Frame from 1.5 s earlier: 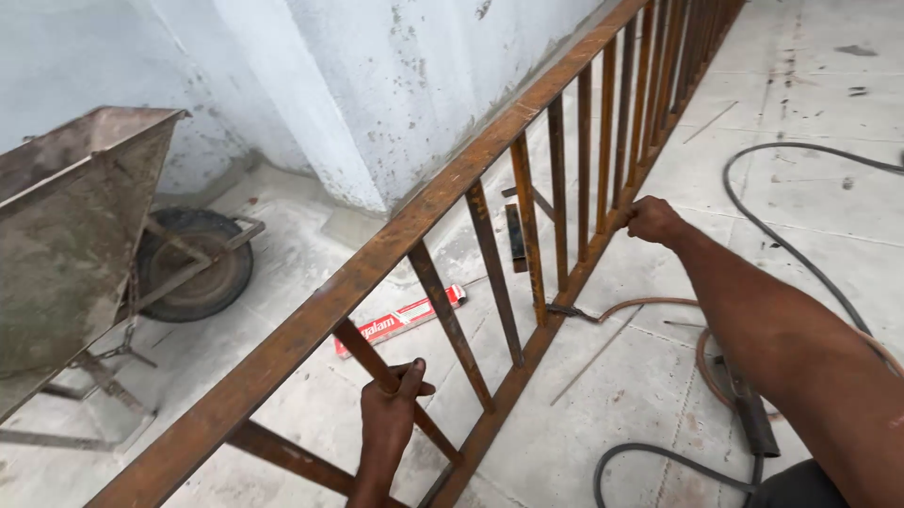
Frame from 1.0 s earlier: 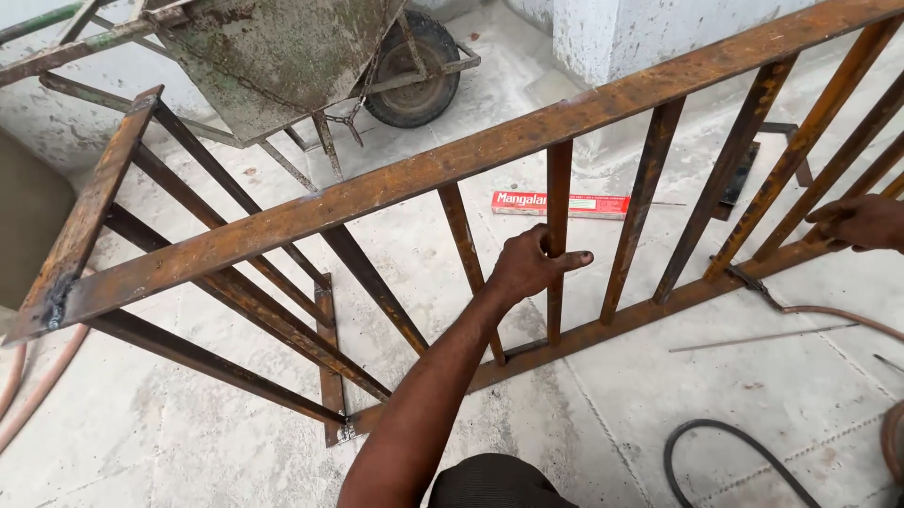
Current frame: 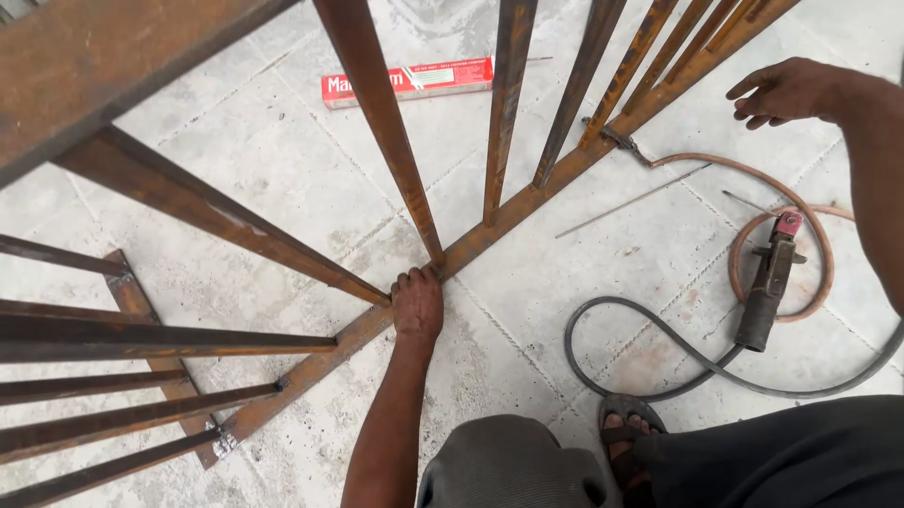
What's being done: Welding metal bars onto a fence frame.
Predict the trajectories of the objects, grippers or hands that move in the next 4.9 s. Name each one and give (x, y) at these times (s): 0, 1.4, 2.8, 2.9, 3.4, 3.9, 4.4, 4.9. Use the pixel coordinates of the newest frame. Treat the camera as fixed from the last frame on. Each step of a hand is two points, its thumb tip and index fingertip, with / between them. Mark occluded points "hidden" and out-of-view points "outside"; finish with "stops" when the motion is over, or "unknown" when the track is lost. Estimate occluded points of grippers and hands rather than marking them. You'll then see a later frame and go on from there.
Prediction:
short dark metal spacer piece: hidden (468, 254) (506, 234) (506, 235) (511, 234) (540, 208) (584, 171) (584, 171)
rusty brown square bar: (504, 106) (504, 106) (511, 86) (508, 90) (485, 94) (513, 47) (517, 131) (576, 104)
left hand: (428, 294)/(425, 279) (485, 260)/(482, 246) (492, 255)/(491, 247) (493, 258)/(492, 249) (494, 259)/(494, 244) (624, 113)/(585, 82) (592, 111)/(563, 120) (600, 113)/(570, 128)
right hand: (735, 106)/(728, 97) (662, 124)/(657, 112) (534, 232)/(521, 211) (529, 231)/(519, 218) (528, 232)/(522, 223) (531, 228)/(520, 217) (536, 231)/(526, 221) (578, 238)/(567, 206)

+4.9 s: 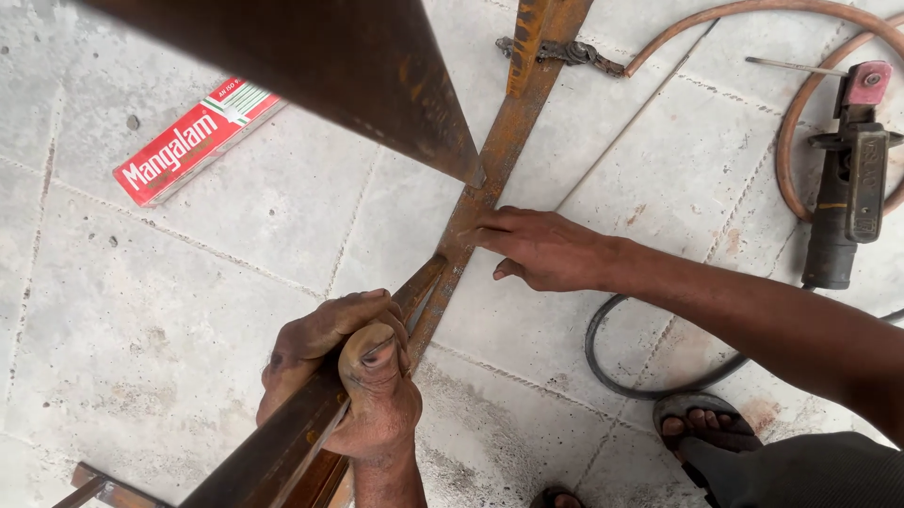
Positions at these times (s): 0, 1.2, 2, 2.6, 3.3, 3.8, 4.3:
welding electrode holder with pink tip: (855, 176) (855, 176) (855, 176) (863, 194) (583, 255) (577, 261) (575, 261)
rusty brown square bar: (311, 409) (328, 372) (398, 323) (404, 334) (411, 321) (421, 312) (419, 314)
left hand: (377, 334)/(365, 312) (381, 319)/(369, 294) (379, 378)/(375, 379) (386, 373)/(395, 324) (395, 367)/(391, 324) (416, 359)/(410, 322) (415, 353)/(417, 336)
right hand: (499, 277)/(467, 239) (450, 249)/(399, 225) (628, 258)/(631, 192) (830, 201)/(834, 183) (568, 306)/(584, 225) (569, 309)/(578, 230) (567, 309)/(578, 229)

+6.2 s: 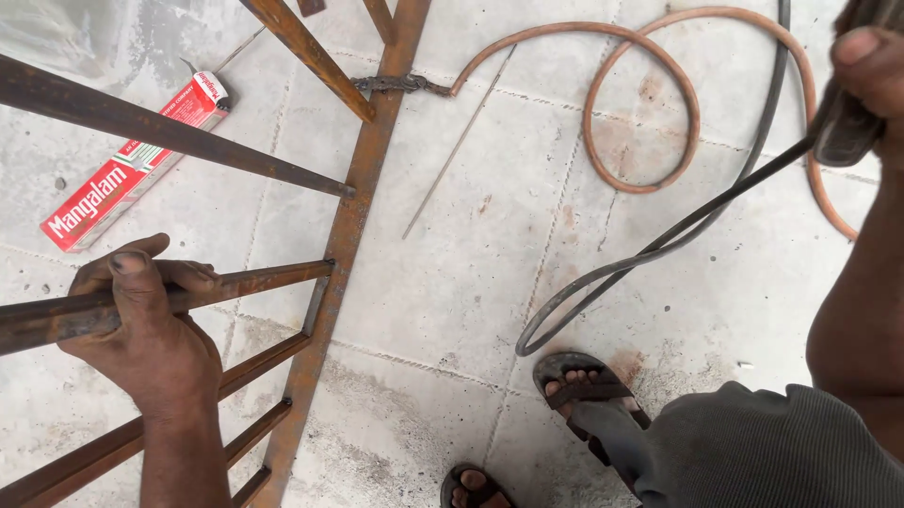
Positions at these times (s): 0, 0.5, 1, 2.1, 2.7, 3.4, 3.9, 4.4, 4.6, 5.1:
welding electrode holder with pink tip: hidden hidden outside (801, 80) (791, 88) (775, 101) stops
short dark metal spacer piece: (315, 305) (315, 305) hidden (418, 252) (354, 273) (363, 270) (366, 262) (365, 262) (351, 266) (351, 268)
rusty brown square bar: (162, 299) (115, 331) outside stops
dark rusty square bar: (169, 134) (169, 134) (169, 134) (169, 134) (169, 134) (169, 134) (206, 210) (211, 203) (207, 205) (120, 256)
left hand: (132, 260)/(156, 263) (158, 279)/(182, 271) (340, 328)/(279, 320) (395, 294)/(399, 286) (342, 293)/(344, 293) (348, 283)/(354, 281) (352, 282)/(353, 279) (351, 283)/(353, 282) (338, 276)/(328, 269) (65, 337)/(122, 256)

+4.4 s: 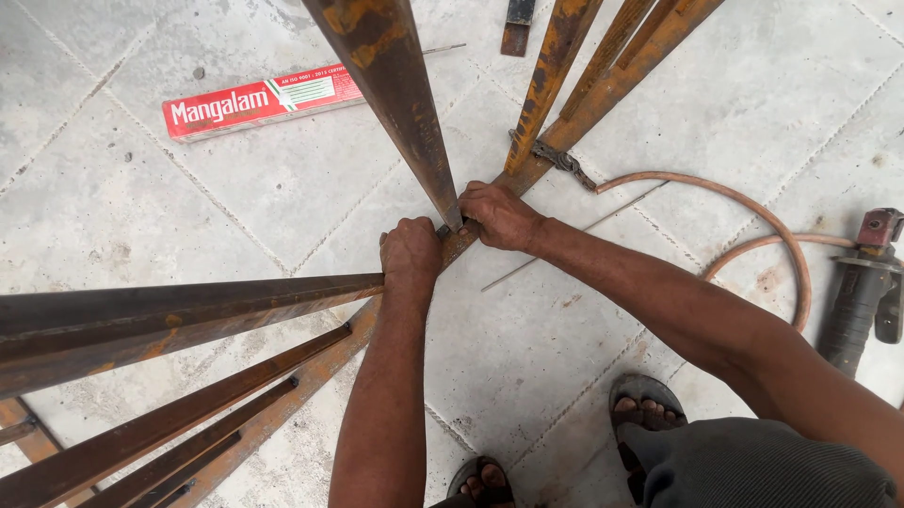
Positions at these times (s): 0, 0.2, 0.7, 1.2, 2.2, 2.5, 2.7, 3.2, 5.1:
welding electrode holder with pink tip: (864, 294) (864, 294) (864, 294) (864, 294) (864, 294) (864, 294) (864, 294) (864, 294) (809, 301)
short dark metal spacer piece: (442, 231) (442, 229) (456, 249) stops
dark rusty square bar: (410, 110) (407, 110) (394, 117) (381, 100) (378, 191) (397, 211) (416, 209) (421, 205) (516, 155)
left hand: (428, 243)/(427, 243) (435, 232)/(427, 221) (414, 167)/(443, 122) (496, 156)/(465, 168) (515, 190)/(478, 193) (508, 197)/(478, 207) (508, 194)/(479, 206) (508, 195)/(480, 204) (521, 185)/(497, 196)
right hand: (465, 227)/(462, 223) (465, 224)/(459, 218) (467, 221)/(458, 215) (464, 227)/(442, 196) (480, 212)/(453, 185) (479, 218)/(452, 187) (476, 217)/(450, 180) (481, 224)/(450, 176) (748, 358)/(785, 304)

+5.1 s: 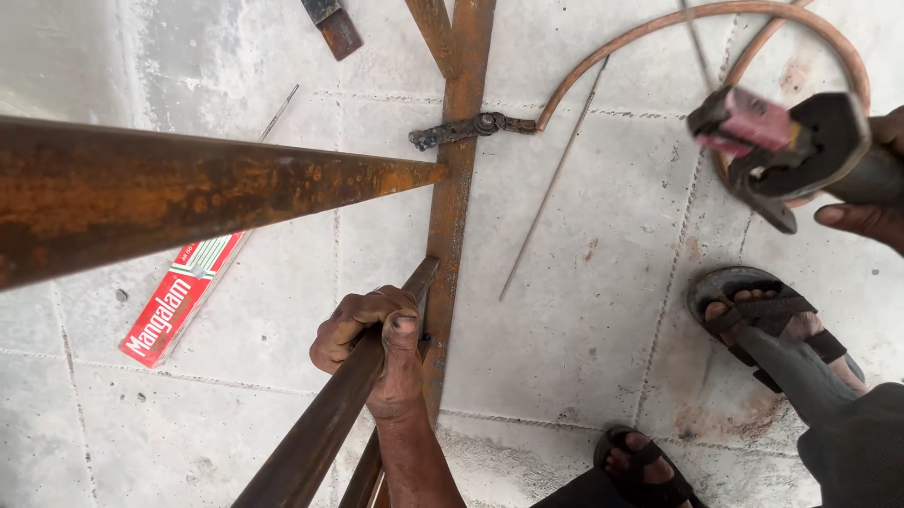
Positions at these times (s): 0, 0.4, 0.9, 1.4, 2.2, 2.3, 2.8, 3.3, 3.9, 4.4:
welding electrode holder with pink tip: (819, 148) (614, 257) (551, 265) (545, 267) (534, 265) (534, 265) (534, 263) (533, 265) (534, 267) (571, 239)
dark rusty square bar: (343, 392) (338, 408) (336, 407) (333, 408) (337, 408) (336, 409) (338, 405) (338, 409) (340, 404) (347, 400)
left hand: (408, 311)/(400, 319) (411, 318)/(398, 325) (404, 326)/(392, 331) (402, 322)/(392, 326) (403, 321)/(394, 331) (404, 320)/(395, 329) (408, 316)/(396, 324) (402, 329)/(394, 334) stops
right hand: (787, 239)/(794, 156) (660, 275)/(613, 233) (555, 318)/(555, 256) (551, 319)/(547, 252) (535, 317)/(538, 251) (538, 318)/(535, 250) (541, 316)/(533, 253) (537, 322)/(537, 245) (540, 325)/(534, 243) (576, 300)/(569, 224)

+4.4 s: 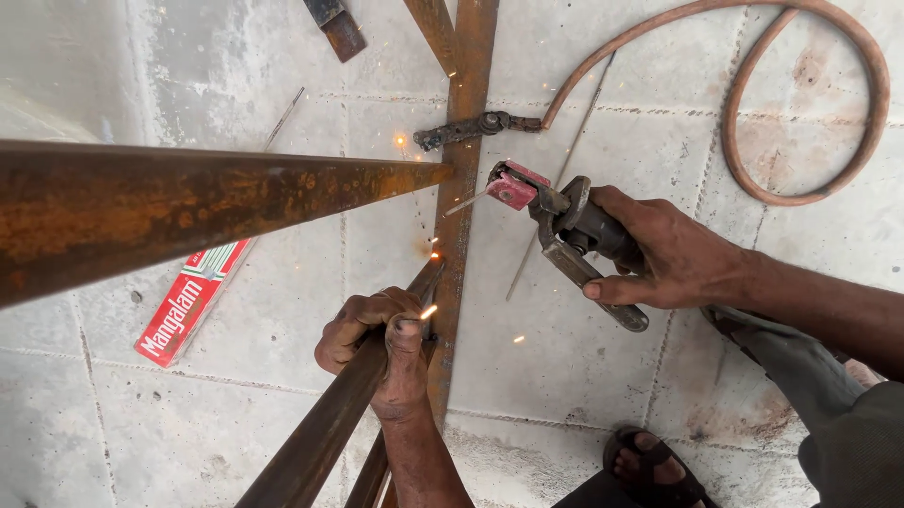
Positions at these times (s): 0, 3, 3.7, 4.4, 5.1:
welding electrode holder with pink tip: (582, 229) (879, 28) outside stops
short dark metal spacer piece: (431, 343) hidden hidden (433, 213) hidden
dark rusty square bar: (355, 389) (205, 495) stops
orange rusty square bar: (219, 198) (219, 198) (219, 198) (271, 160) (238, 174)
left hand: (412, 316)/(403, 321) (448, 253)/(437, 236) (442, 247)/(432, 237) (442, 239)/(433, 234) (426, 232)/(379, 211)
right hand: (586, 291)/(580, 214) (835, 18)/(835, 6) (672, 133)/(663, 112) (465, 185)/(406, 188) (467, 185)/(401, 179)

